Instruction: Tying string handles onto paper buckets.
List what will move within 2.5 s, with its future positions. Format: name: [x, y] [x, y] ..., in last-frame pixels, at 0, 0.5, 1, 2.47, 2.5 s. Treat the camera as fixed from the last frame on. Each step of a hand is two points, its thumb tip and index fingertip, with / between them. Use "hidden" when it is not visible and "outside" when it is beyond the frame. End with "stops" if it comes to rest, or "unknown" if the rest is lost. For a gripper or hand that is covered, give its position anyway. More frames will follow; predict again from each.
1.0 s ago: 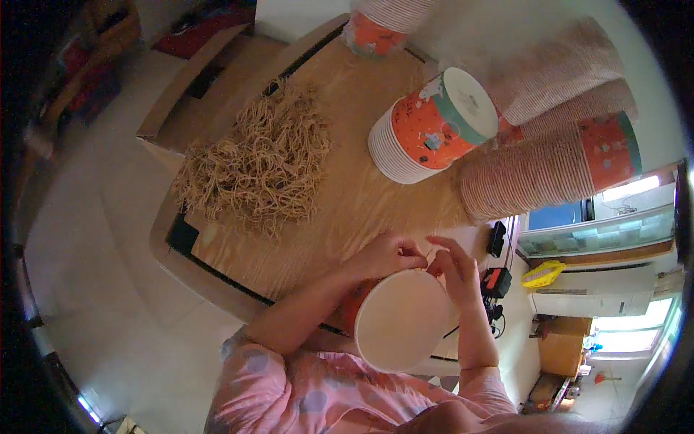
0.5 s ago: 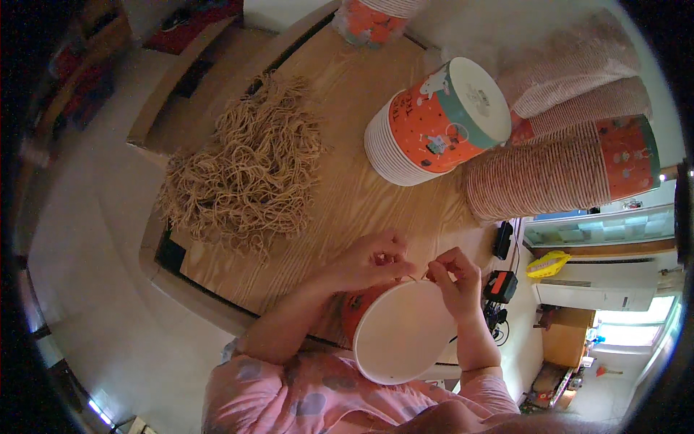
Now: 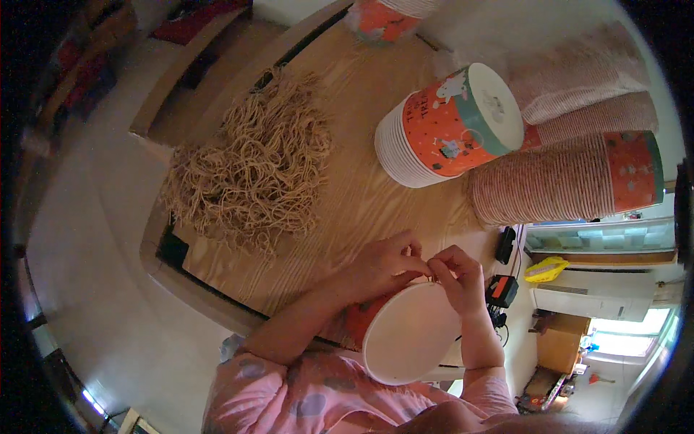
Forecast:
left hand: [416, 281]/[425, 272] [428, 286]/[431, 279] [427, 270]/[429, 273] [425, 277]/[425, 276] [425, 276]/[425, 275]
right hand: [432, 263]/[429, 265] [441, 270]/[442, 270] [439, 279]/[444, 277] [434, 281]/[438, 278] [434, 281]/[438, 278]

